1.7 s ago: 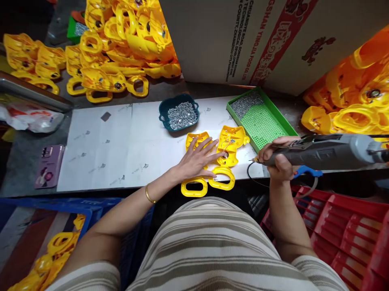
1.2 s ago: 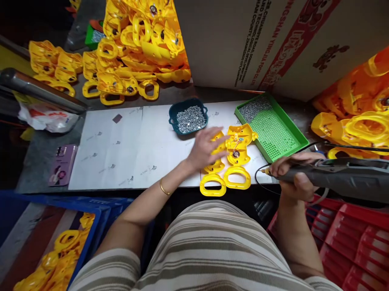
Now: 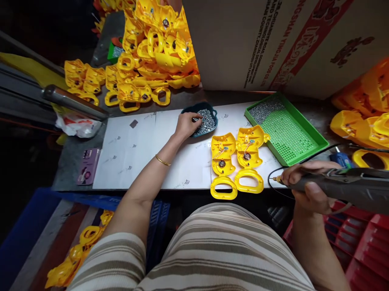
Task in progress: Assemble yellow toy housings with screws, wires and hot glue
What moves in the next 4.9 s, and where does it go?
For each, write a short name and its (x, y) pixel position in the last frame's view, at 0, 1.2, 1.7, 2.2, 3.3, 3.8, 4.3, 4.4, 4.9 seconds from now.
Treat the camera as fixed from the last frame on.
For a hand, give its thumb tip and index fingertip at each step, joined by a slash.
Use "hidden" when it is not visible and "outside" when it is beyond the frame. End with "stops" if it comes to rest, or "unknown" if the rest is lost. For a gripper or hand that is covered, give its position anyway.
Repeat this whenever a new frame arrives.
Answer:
grey electric screwdriver: (346, 185) (339, 181) (338, 180) (348, 178) (325, 152) (336, 150) (339, 165) (339, 166) (340, 175)
left hand: (201, 120)/(202, 118) (246, 178)/(250, 165) (247, 179)/(252, 166) (251, 182)/(249, 173) (251, 193)/(253, 175) (252, 194)/(254, 176) (206, 127)/(204, 120) (207, 127)/(204, 123) (210, 123)/(210, 125)
right hand: (308, 185)/(309, 168) (298, 181)/(287, 165) (291, 181)/(285, 165) (305, 177)/(302, 159) (271, 157)/(273, 148) (293, 165)/(285, 143) (313, 173)/(306, 154) (310, 174)/(305, 155) (308, 181)/(302, 162)

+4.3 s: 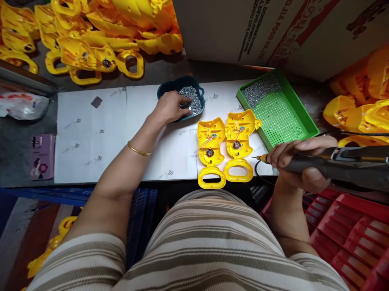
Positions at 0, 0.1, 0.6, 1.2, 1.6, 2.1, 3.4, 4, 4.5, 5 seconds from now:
grey electric screwdriver: (343, 165) (343, 166) (344, 177) (337, 180) (329, 181) (327, 180) (304, 141) (295, 145) (336, 164) (346, 178)
left hand: (191, 109)/(188, 101) (191, 110)/(188, 104) (194, 105)/(195, 108) (231, 169)/(231, 166) (232, 170)/(232, 166) (232, 171)/(233, 170) (239, 181)/(249, 166) (239, 180)/(249, 167) (243, 180)/(247, 167) (243, 166)/(241, 160)
right hand: (310, 172)/(305, 150) (306, 173)/(304, 151) (303, 180)/(300, 159) (286, 186)/(278, 159) (297, 186)/(281, 164) (283, 189)/(272, 165) (258, 148)/(256, 133) (244, 154)/(244, 143) (306, 168)/(296, 148) (317, 186)/(294, 161)

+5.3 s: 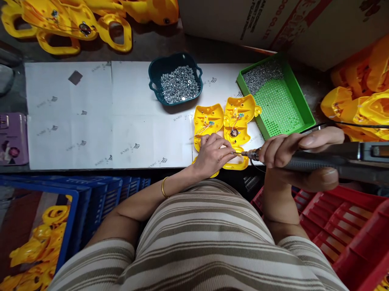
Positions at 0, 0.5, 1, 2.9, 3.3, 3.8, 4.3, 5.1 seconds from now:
grey electric screwdriver: (346, 161) (334, 161) (328, 158) (316, 120) (338, 138) (317, 162) (307, 155) (297, 161)
left hand: (237, 155)/(233, 153) (236, 155)/(233, 154) (236, 158)/(234, 154) (234, 167)/(248, 153) (208, 123)/(211, 117) (188, 91)/(186, 88) (215, 149)/(213, 148) (221, 161)/(218, 158)
right hand: (321, 175)/(305, 146) (282, 163)/(274, 148) (283, 170)/(270, 144) (256, 146)/(245, 123) (308, 157)/(310, 133) (278, 171)/(277, 153) (266, 162)/(265, 143) (256, 169)/(255, 150)

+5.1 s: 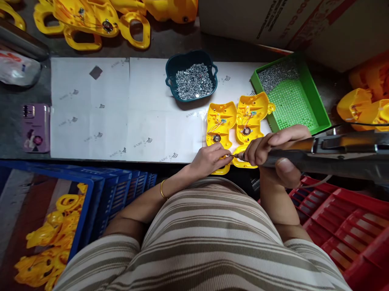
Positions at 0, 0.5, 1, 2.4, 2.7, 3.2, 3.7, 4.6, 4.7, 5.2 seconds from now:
grey electric screwdriver: (328, 155) (327, 149) (315, 136) (315, 130) (343, 143) (335, 150) (330, 155) (330, 157) (327, 157) (320, 153)
left hand: (233, 158)/(229, 156) (222, 154)/(216, 134) (227, 155)/(220, 132) (229, 154)/(220, 133) (217, 134)/(206, 111) (201, 92)/(197, 89) (203, 78)/(192, 81) (223, 152)/(233, 141) (224, 153)/(234, 140) (226, 155)/(234, 139)
right hand: (280, 163)/(280, 144) (280, 154)/(281, 136) (252, 142)/(254, 127) (246, 152)/(240, 133) (304, 154)/(303, 136) (292, 157)/(296, 139) (283, 163)/(285, 146) (286, 167)/(287, 146) (279, 168)/(281, 146) (270, 162)/(267, 147)

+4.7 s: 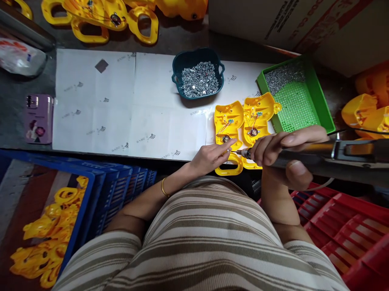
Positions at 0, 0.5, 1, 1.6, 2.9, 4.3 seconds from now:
grey electric screwdriver: (334, 159) (327, 156) (328, 156) (309, 134) outside outside
blue hot glue gun: (321, 165) (321, 165) (321, 165) (321, 165) hidden (333, 159)
yellow toy housing with loop handle: (229, 138) (229, 138) (229, 138) (229, 138) (226, 137) (213, 107)
yellow toy housing with loop handle and side tab: (256, 132) (256, 132) (256, 132) (256, 132) (256, 132) (225, 133)
left hand: (228, 152)/(238, 139) (230, 154)/(239, 138) (232, 159)/(239, 140) (231, 152)/(215, 124) (219, 150)/(212, 123) (180, 133)/(198, 141)
right hand: (288, 168)/(291, 146) (279, 162)/(275, 147) (276, 166)/(276, 145) (246, 142)/(246, 132) (287, 164)/(292, 142) (319, 164)/(320, 168)

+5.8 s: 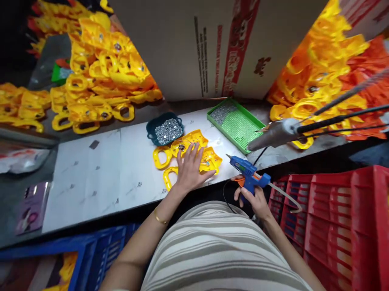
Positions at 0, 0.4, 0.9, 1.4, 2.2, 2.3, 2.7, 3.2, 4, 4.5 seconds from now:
blue hot glue gun: (249, 173) (244, 170) (243, 170) (244, 169) (244, 168) (244, 167) (241, 168) (232, 147) (225, 145) (225, 145)
left hand: (213, 171)/(204, 149) (217, 173)/(211, 152) (218, 173)/(209, 148) (219, 173)/(209, 148) (219, 173)/(208, 148) (219, 173)/(208, 148) (219, 173)/(208, 147) (204, 150)/(195, 135) (207, 148)/(196, 132) (208, 148)/(196, 132)
right hand: (241, 188)/(236, 178) (240, 181)/(234, 180) (240, 181)/(235, 180) (240, 181)/(239, 183) (240, 179)/(239, 182) (240, 177)/(240, 181) (239, 178)/(236, 181) (227, 158)/(227, 161) (221, 154)/(224, 159) (222, 154)/(226, 159)

